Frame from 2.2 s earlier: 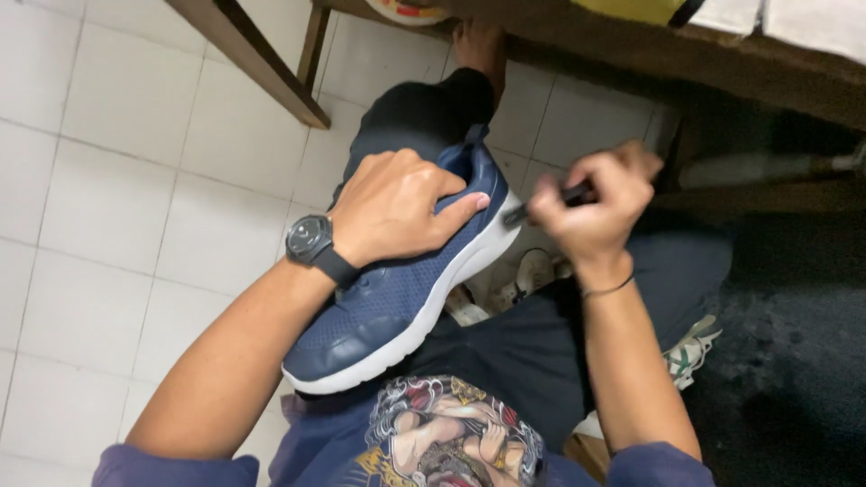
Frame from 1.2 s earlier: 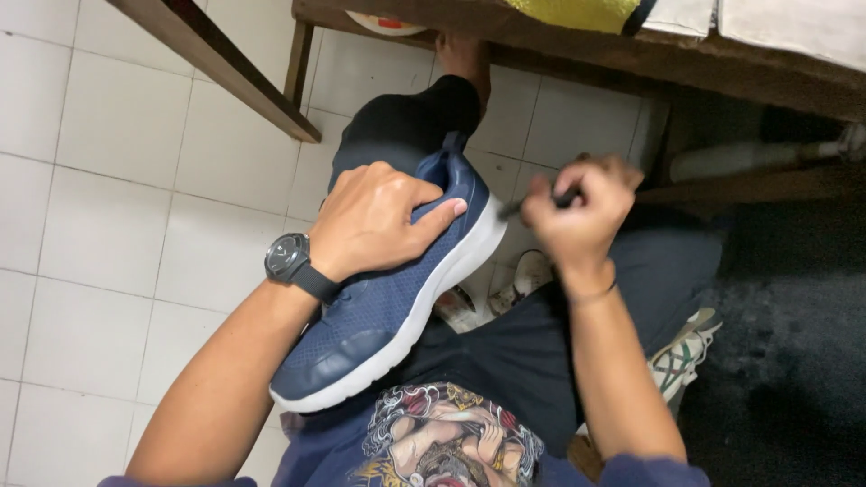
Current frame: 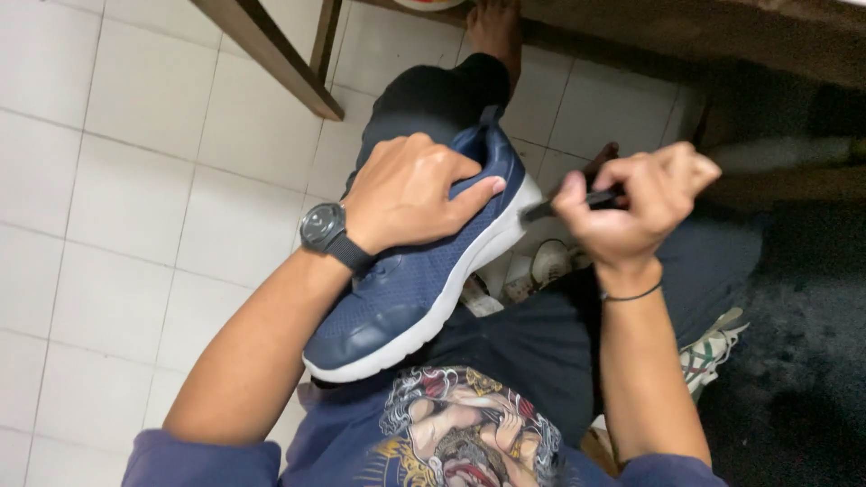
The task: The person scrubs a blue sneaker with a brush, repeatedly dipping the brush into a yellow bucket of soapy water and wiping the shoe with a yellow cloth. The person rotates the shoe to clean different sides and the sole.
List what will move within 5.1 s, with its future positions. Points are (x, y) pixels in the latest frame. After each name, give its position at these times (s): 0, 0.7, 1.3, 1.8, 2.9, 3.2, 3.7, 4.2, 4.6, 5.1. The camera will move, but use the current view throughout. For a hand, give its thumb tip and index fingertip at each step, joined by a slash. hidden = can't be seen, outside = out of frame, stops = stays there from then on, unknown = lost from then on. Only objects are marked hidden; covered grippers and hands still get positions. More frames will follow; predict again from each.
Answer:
navy blue sneaker with white sole: (417, 271) (419, 268) (427, 259) (423, 259) (416, 253) (418, 262) (419, 263) (428, 260) stops
black-handled brush: (575, 203) (565, 203) (532, 237) (512, 264) (516, 284) (517, 266) (539, 223) (554, 172) (555, 172) (565, 144)
left hand: (498, 181)/(430, 198) (497, 179)/(427, 195) (499, 176)/(439, 195) (492, 170)/(427, 189) (475, 163)/(423, 189) (478, 172)/(426, 197) (483, 181)/(427, 205) (492, 184)/(440, 201) (490, 175)/(433, 197) (489, 174)/(434, 195)
right hand: (576, 175)/(601, 191) (565, 178)/(582, 190) (521, 211)/(541, 230) (511, 233)/(526, 254) (517, 235)/(525, 273) (512, 227)/(530, 268) (532, 191)/(560, 217) (549, 141)/(569, 155) (539, 145)/(568, 157) (563, 115)/(577, 131)

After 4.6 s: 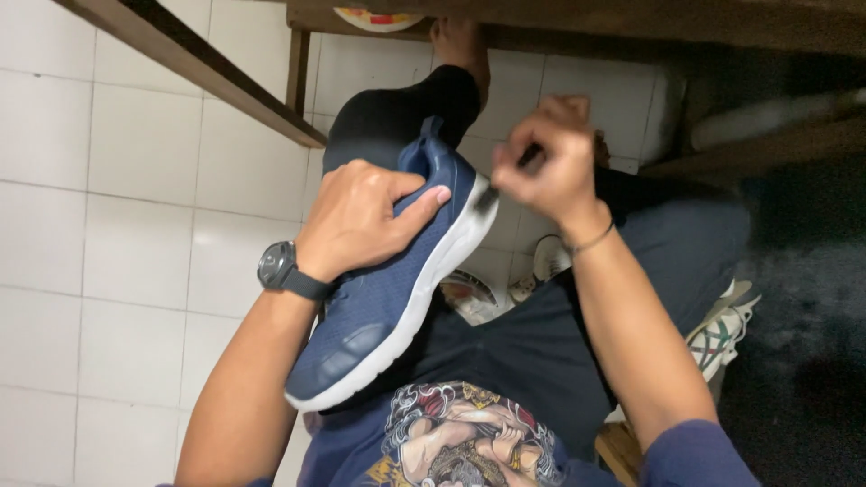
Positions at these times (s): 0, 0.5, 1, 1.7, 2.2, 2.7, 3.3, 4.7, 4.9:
black-handled brush: (511, 176) (517, 147) (529, 188) (492, 217) (482, 226) (465, 257) (491, 245) (490, 286) (477, 315)
right hand: (492, 152)/(522, 160) (510, 119)/(525, 132) (508, 165)/(534, 179) (462, 187)/(504, 198) (449, 202)/(492, 215) (446, 230)/(481, 243) (479, 217)/(510, 238) (480, 261)/(499, 281) (462, 286)/(481, 310)

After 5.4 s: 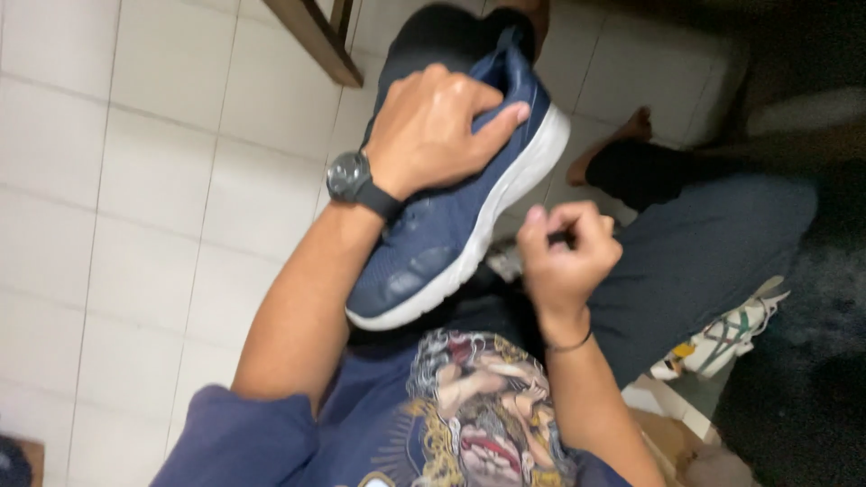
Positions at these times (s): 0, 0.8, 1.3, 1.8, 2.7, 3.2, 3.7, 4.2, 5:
navy blue sneaker with white sole: (457, 203) (474, 210) (477, 207) (477, 215) (467, 174) (460, 187) (482, 170) (489, 172) (493, 183)
black-handled brush: (539, 242) (556, 234) (551, 235) (540, 249) hidden outside (588, 188) (525, 243) (534, 264)
left hand: (520, 110)/(457, 137) (543, 121)/(491, 139) (544, 123)/(499, 137) (546, 129)/(498, 142) (545, 71)/(468, 102) (543, 76)/(488, 107) (556, 83)/(493, 104) (565, 100)/(519, 100) (568, 102)/(527, 93)
right hand: (539, 209)/(549, 234) (551, 200)/(576, 227) (542, 205)/(567, 222) (532, 221)/(553, 236) unknown

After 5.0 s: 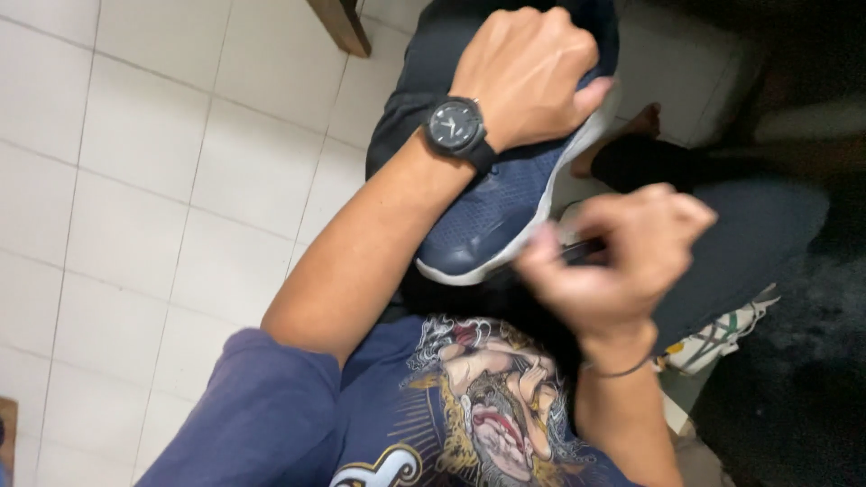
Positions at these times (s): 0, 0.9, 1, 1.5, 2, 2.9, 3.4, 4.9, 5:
black-handled brush: (568, 253) (589, 254) (517, 284) (519, 292) (524, 288) (581, 255) (581, 248) (602, 194) (579, 214)
left hand: (612, 84)/(568, 71) (609, 76)/(560, 68) (610, 74)/(567, 61) (610, 72)/(558, 69) (605, 71)/(550, 73) (603, 70)/(546, 77) (608, 77)/(543, 84) (601, 84)/(536, 91) (600, 83)/(534, 90)
right hand: (545, 225)/(577, 232) (588, 231)/(621, 241) (552, 244)/(575, 255) (564, 248)/(586, 267) (567, 247)/(592, 269) (592, 224)/(629, 241) (595, 212)/(626, 231) (591, 167)/(633, 163) (570, 183)/(611, 175)

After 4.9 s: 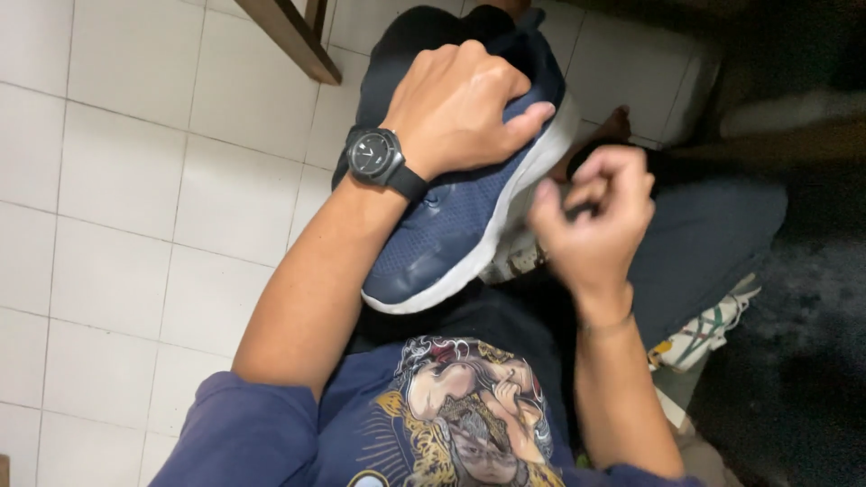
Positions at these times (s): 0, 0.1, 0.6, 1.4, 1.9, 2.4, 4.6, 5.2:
navy blue sneaker with white sole: (474, 187) (474, 184) (473, 189) (483, 193) (482, 193) (484, 190) (435, 210) (436, 209)
black-handled brush: (558, 219) (537, 241) (532, 237) (538, 257) (530, 283) (518, 296) hidden hidden
left hand: (545, 115)/(486, 125) (544, 114)/(483, 125) (547, 119)/(495, 127) (554, 116)/(516, 106) (554, 115)/(513, 107) (556, 110)/(511, 109) (499, 119)/(455, 135) (494, 132)/(475, 140)
right hand: (545, 194)/(582, 188) (526, 211)/(562, 202) (520, 211)/(552, 197) (508, 236)/(537, 215) (503, 261)/(537, 245) (511, 264)/(542, 261) unknown

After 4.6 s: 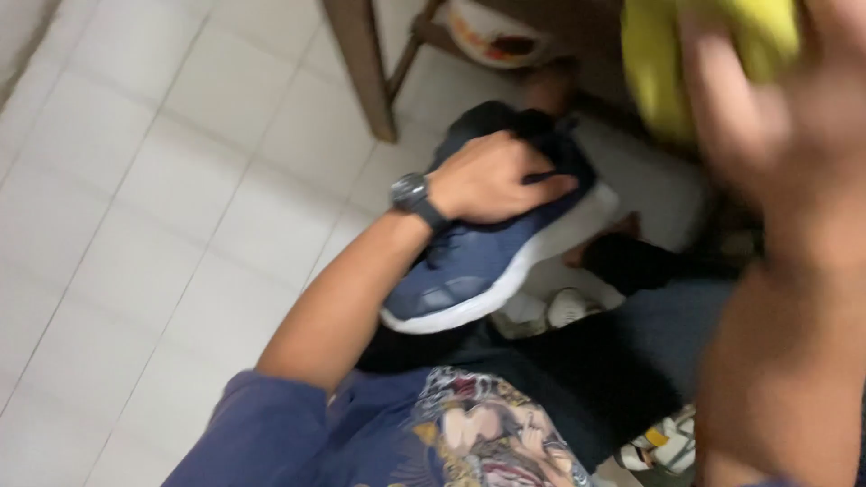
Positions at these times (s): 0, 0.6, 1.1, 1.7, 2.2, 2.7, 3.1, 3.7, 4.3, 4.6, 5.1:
navy blue sneaker with white sole: (492, 243) (490, 244) (503, 235) (501, 247) (508, 244) (455, 191) (435, 175) (499, 272) (501, 205) (521, 214) (529, 239)
black-handled brush: hidden hidden hidden hidden hidden outside outside outside (725, 219) (639, 279) (649, 316)
yellow cloth with dark trim: hidden (578, 229) (667, 209) (600, 182) (608, 222) outside outside outside hidden hidden hidden
left hand: (560, 183)/(521, 189) (552, 193)/(534, 196) (577, 186)/(536, 193) (575, 201)/(523, 200) (512, 247)/(474, 243) (424, 275)/(467, 247) (491, 254)/(484, 229) (510, 378)/(451, 245) (541, 278)/(553, 165) (569, 278)/(580, 187) (579, 329)/(568, 236)

